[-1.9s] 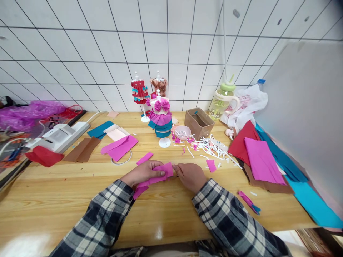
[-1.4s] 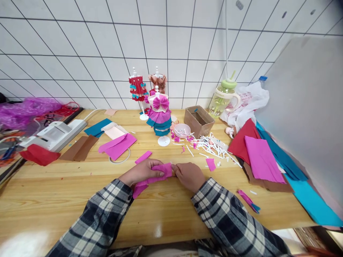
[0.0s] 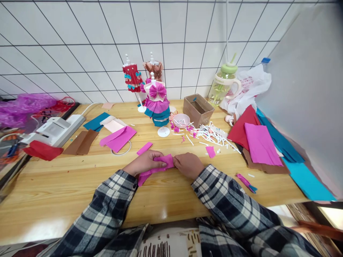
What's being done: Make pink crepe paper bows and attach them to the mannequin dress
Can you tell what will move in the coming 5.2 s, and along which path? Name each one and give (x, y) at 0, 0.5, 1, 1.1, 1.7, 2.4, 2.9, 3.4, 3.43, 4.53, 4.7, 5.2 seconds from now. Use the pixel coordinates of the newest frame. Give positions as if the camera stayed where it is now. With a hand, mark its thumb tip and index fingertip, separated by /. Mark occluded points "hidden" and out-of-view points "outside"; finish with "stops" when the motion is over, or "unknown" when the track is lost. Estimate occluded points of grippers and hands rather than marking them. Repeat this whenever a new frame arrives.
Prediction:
small black snips: hidden hidden hidden hidden hidden hidden hidden hidden hidden (182, 150) (176, 153) (175, 153)
left hand: (168, 166)/(167, 165) (169, 165)/(168, 164) (170, 166)/(170, 167) (170, 166)/(170, 166) (169, 167)/(169, 167) (169, 167)/(169, 167) (169, 166)/(169, 166) (170, 166)/(170, 166) (170, 167)/(170, 166) (166, 152)/(165, 154) stops
right hand: (171, 159)/(176, 165) (171, 158)/(176, 165) (170, 159)/(176, 166) (171, 159)/(176, 166) (171, 160)/(176, 167) (170, 161)/(175, 167) (172, 159)/(177, 167) (168, 160)/(175, 168) (168, 160)/(175, 168) (172, 154)/(174, 157) (166, 161)/(167, 158) (167, 161)/(167, 155)

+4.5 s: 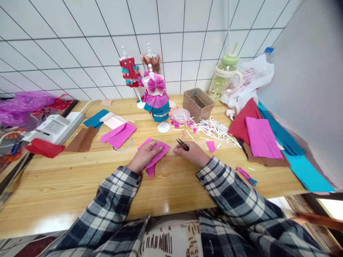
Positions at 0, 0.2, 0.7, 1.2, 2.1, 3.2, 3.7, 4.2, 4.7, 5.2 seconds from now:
long pink crepe paper strip: (156, 156) (159, 154) (159, 156) (156, 154) (171, 151) (177, 157) stops
small black snips: (183, 145) (177, 148) (176, 148) (187, 133) (191, 127) (196, 130) (193, 130) (197, 130) (203, 130) (203, 130)
folded pink crepe paper sheet: (119, 134) (119, 134) (119, 134) (119, 134) (119, 134) (120, 131) (103, 128) (100, 130) stops
thin white tape roll: (122, 143) (122, 143) (122, 143) (122, 143) (122, 143) (122, 143) (122, 143) (125, 139) (169, 139) (166, 139)
left hand: (166, 147)/(166, 149) (166, 147)/(165, 147) (167, 149)/(167, 147) (160, 143)/(161, 141) (164, 159)/(173, 161) (116, 135)/(114, 134) (105, 135)/(86, 129) (125, 142)/(124, 142) (168, 150)/(172, 143) (168, 149)/(171, 142)
right hand: (172, 149)/(174, 152) (167, 156)/(168, 153) (167, 155)/(168, 150) (186, 140)/(186, 130) (190, 134)/(189, 121) (196, 133)/(191, 127) (194, 134)/(188, 129) (190, 135)/(186, 130) (175, 141)/(174, 125) (172, 146)/(172, 137)

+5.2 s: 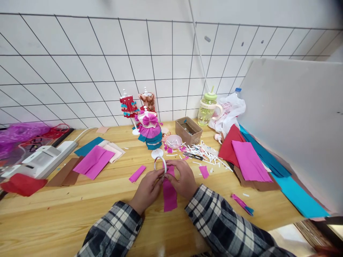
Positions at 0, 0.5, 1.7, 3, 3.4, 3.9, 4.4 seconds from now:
thin white tape roll: (160, 167) (158, 166) (167, 173) (168, 172) (169, 171) (160, 166) (158, 168)
left hand: (162, 178)/(166, 170) (162, 177)/(167, 170) (159, 179)/(166, 181) (162, 181)/(166, 181) (164, 179)/(169, 176) (164, 179)/(166, 173) (165, 178)/(167, 172)
right hand: (166, 175)/(166, 165) (166, 174)/(165, 172) (172, 167)/(168, 168) (174, 167)/(168, 161) (174, 167)/(169, 158) (168, 173)/(167, 165) (167, 176)/(167, 174)

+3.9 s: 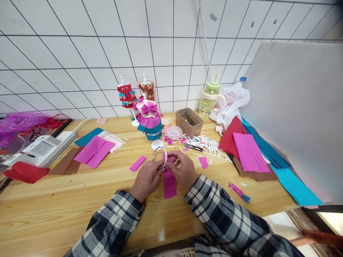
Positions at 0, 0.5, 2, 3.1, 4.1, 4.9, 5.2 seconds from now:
thin white tape roll: (160, 156) (158, 158) (150, 158) (129, 161) stops
short white tape piece: hidden hidden (167, 157) (160, 171) (168, 156) (164, 164) (160, 165)
left hand: (164, 169)/(166, 163) (164, 168)/(166, 162) (152, 163)/(153, 162) (153, 170)/(156, 172) (155, 158)/(169, 157) (163, 166)/(165, 165) (161, 165)/(162, 165)
right hand: (167, 163)/(167, 156) (167, 166)/(166, 164) (174, 157)/(174, 158) (166, 168)/(169, 170) (169, 161)/(167, 159) (166, 164)/(165, 165) (162, 168)/(159, 166)

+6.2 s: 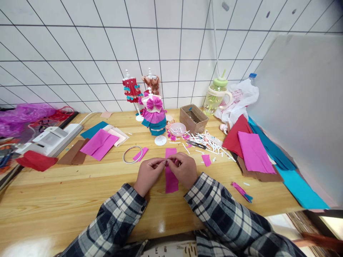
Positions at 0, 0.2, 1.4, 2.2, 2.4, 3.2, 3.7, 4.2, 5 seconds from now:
short white tape piece: (166, 161) (166, 160) (159, 159) (165, 161) (166, 162) (167, 161) (176, 147) (167, 156) (166, 158)
left hand: (166, 162)/(168, 162) (166, 161)/(168, 161) (158, 156)/(157, 159) (164, 161)/(163, 164) (164, 162)/(163, 163) (165, 163)/(164, 166) (154, 158)/(159, 157) (161, 159)/(163, 157) (163, 161)/(163, 161)
right hand: (169, 160)/(168, 161) (169, 160)/(168, 161) (195, 143)/(196, 141) (168, 162)/(167, 158) (169, 162)/(167, 159) (170, 162)/(170, 162) (178, 152)/(177, 155) (171, 155)/(171, 155) (168, 158)/(169, 157)

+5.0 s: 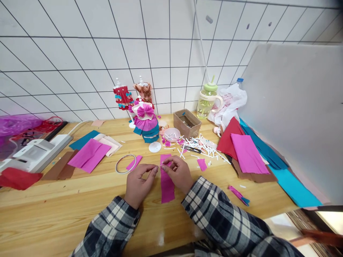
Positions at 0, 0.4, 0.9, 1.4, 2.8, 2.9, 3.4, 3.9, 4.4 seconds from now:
left hand: (157, 170)/(158, 170) (159, 170)/(160, 170) (160, 170)/(162, 164) (151, 166)/(153, 165) (168, 177)/(173, 170) (168, 176)/(171, 164) (182, 185)/(181, 179) (174, 171)/(179, 168) (171, 172)/(177, 172)
right hand: (162, 166)/(164, 164) (165, 166)/(165, 167) (164, 167)/(163, 167) (169, 168)/(161, 166) (171, 168)/(168, 169) (175, 166)/(171, 167) (188, 161)/(186, 162) (190, 158)/(187, 154) (181, 166)/(178, 166)

